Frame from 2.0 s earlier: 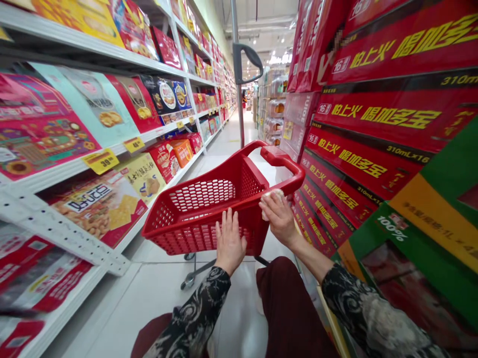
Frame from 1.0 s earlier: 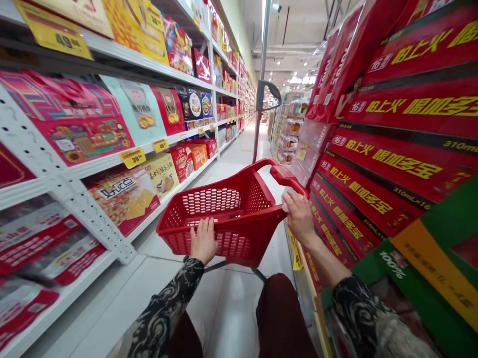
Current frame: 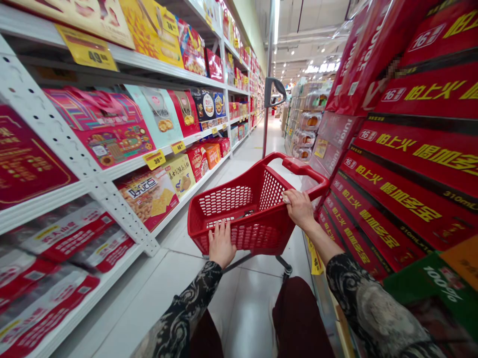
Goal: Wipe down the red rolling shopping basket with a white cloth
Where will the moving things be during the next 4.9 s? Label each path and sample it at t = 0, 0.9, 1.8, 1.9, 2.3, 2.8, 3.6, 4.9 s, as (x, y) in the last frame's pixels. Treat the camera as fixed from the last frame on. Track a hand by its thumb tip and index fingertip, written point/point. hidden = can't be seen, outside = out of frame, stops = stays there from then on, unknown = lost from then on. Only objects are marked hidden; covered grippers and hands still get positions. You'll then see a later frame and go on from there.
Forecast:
red rolling shopping basket: (250, 209) (264, 198) (264, 196) (264, 196) (261, 195) (260, 196) (259, 204) (252, 206)
white cloth: (286, 198) (265, 214) (259, 230) (262, 229) (251, 228) (254, 230) hidden hidden
left hand: (231, 244)/(229, 222) (238, 251)/(236, 229) (252, 248)/(253, 225) (248, 244)/(249, 224) (240, 245)/(240, 224) (235, 240)/(232, 221) (231, 271)/(229, 247) (246, 275)/(248, 248)
right hand: (287, 200)/(283, 193) (269, 216)/(260, 210) (266, 232)/(258, 223) (267, 233)/(260, 223) (258, 233)/(250, 221) (258, 233)/(253, 221) (242, 254)/(236, 249) (255, 263)/(250, 255)

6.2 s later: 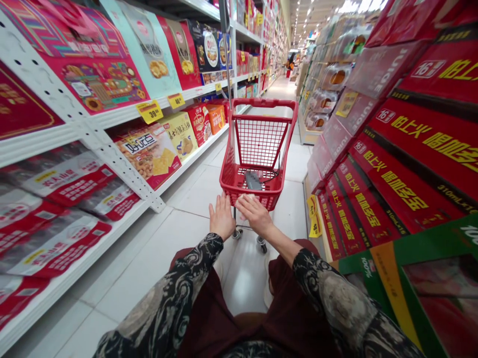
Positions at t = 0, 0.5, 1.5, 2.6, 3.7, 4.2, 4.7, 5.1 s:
red rolling shopping basket: (257, 163) (256, 163) (256, 164) (258, 168) (238, 164) (231, 163) stops
white cloth: (245, 199) (237, 202) hidden (282, 192) (263, 188) (261, 192) (265, 190) (279, 191)
left hand: (231, 219)/(228, 197) (226, 221)/(224, 199) (219, 213)/(213, 191) (242, 203)/(241, 196) (242, 207)/(244, 186) (246, 202)/(248, 181) (244, 197)/(246, 178) (240, 194)/(240, 174)
right hand: (241, 214)/(235, 206) (234, 214)/(229, 207) (227, 213)/(222, 207) (286, 196)/(280, 185) (270, 191)/(262, 182) (267, 196)/(259, 184) (269, 194)/(264, 182) (282, 193)/(278, 182)

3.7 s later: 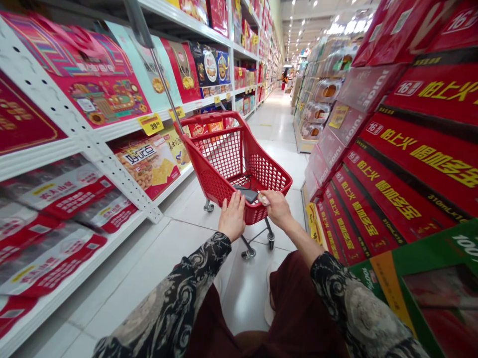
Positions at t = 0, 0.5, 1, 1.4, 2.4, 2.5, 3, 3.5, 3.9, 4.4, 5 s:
red rolling shopping basket: (238, 174) (231, 173) (227, 174) (229, 176) (235, 179) (237, 178) (236, 178) (245, 180) stops
white cloth: (262, 198) (260, 202) (264, 200) (277, 200) (268, 193) (275, 196) (261, 193) (263, 193) (232, 181) (230, 182) (191, 172)
left hand: (242, 217)/(244, 196) (245, 212)/(247, 191) (243, 207)/(245, 188) (239, 204)/(240, 184) (222, 196)/(221, 176) (221, 196)/(222, 176) (218, 193)/(219, 175) (214, 192)/(215, 171) (207, 190)/(206, 169) (198, 188)/(198, 166) (191, 201)/(181, 181)
right hand: (269, 201)/(261, 192) (266, 206)/(259, 194) (268, 204)/(263, 192) (280, 203)/(277, 192) (273, 199)/(269, 185) (276, 200)/(274, 186) (267, 197)/(262, 184) (266, 198)/(266, 184) (235, 187)/(233, 176) (233, 184)/(229, 173) (194, 178)/(186, 168)

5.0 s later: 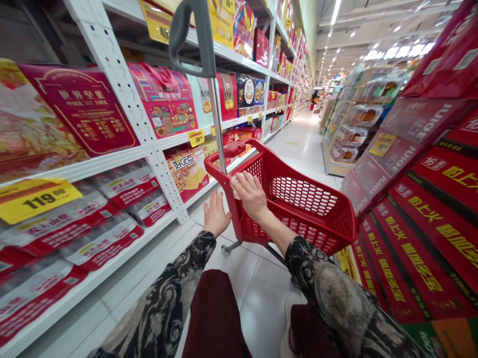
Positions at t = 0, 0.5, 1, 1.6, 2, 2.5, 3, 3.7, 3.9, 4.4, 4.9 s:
red rolling shopping basket: (282, 203) (278, 201) (269, 198) (264, 197) (264, 193) (262, 195) (262, 193) (262, 194) (263, 195) (263, 194) (269, 197)
white cloth: (236, 186) (237, 207) (247, 208) (260, 220) (273, 220) (292, 227) (282, 218) (264, 217) (263, 215) (264, 209) (277, 212)
left hand: (228, 212)/(222, 193) (219, 228)/(215, 210) (230, 233)/(230, 213) (244, 240)/(244, 218) (262, 249)/(263, 225) unknown
right hand: (238, 192)/(232, 182) (235, 221)/(229, 215) (245, 225)/(239, 219) (258, 237)/(253, 231) (273, 239)/(266, 232) (293, 248)/(285, 240) (279, 237)/(271, 228) (264, 233)/(259, 228) (260, 233)/(255, 227) (261, 224)/(255, 217) (280, 220)/(273, 212)

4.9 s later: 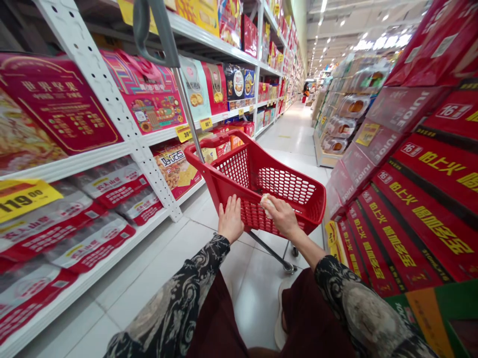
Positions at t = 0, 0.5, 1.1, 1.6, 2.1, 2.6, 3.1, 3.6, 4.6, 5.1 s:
red rolling shopping basket: (258, 189) (265, 195) (270, 196) (267, 194) (262, 192) (262, 188) (260, 189) (262, 188) (267, 193) (275, 188)
white cloth: (266, 203) (268, 199) (231, 209) (249, 200) (288, 203) (290, 207) (294, 211) (301, 211) (296, 208) (280, 175)
left hand: (240, 220)/(240, 199) (236, 220)/(238, 199) (216, 225)/(212, 203) (231, 222)/(231, 199) (242, 203)/(245, 185) (263, 213)/(267, 197) (284, 220)/(289, 205) (260, 210)/(263, 193) (240, 204)/(244, 185) (222, 172)/(209, 146)
right hand: (269, 210)/(262, 203) (271, 206)/(264, 198) (232, 221)/(224, 217) (248, 212)/(239, 205) (292, 207)/(285, 197) (296, 213)/(290, 202) (298, 217)/(290, 205) (307, 215)/(301, 203) (302, 211)/(296, 200) (287, 178)/(277, 167)

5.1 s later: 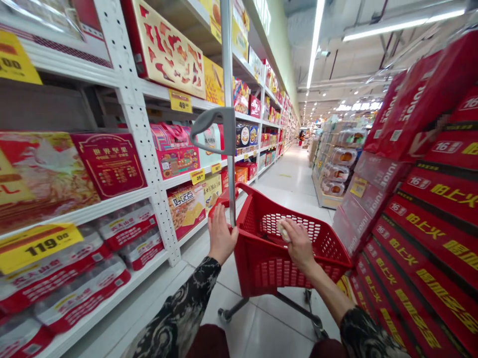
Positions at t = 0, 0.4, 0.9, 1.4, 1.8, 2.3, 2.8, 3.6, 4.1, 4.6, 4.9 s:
red rolling shopping basket: (280, 245) (274, 252) (277, 255) (280, 245) (276, 241) (271, 242) (269, 241) (264, 239) stops
white cloth: (284, 231) (232, 155) (231, 188) (229, 217) (230, 235) (239, 237) (283, 258) (308, 266) (325, 274) (310, 270) (303, 268)
left hand: (233, 227)/(225, 205) (237, 220)/(232, 199) (225, 233)/(219, 211) (218, 239)/(212, 217) (214, 254)/(208, 231) (230, 252)/(230, 228) (256, 264)/(261, 244) (281, 277)/(285, 256) (279, 274)/(282, 253) (269, 268)/(272, 249) (270, 269)/(273, 249)
right hand: (291, 235)/(281, 223) (226, 176)/(215, 168) (227, 210)/(218, 204) (225, 233)/(219, 229) (228, 256)/(223, 253) (243, 241)/(237, 231) (287, 264)/(280, 251) (309, 268)/(307, 257) (324, 276)/(321, 264) (312, 273)/(309, 262) (303, 271)/(301, 259)

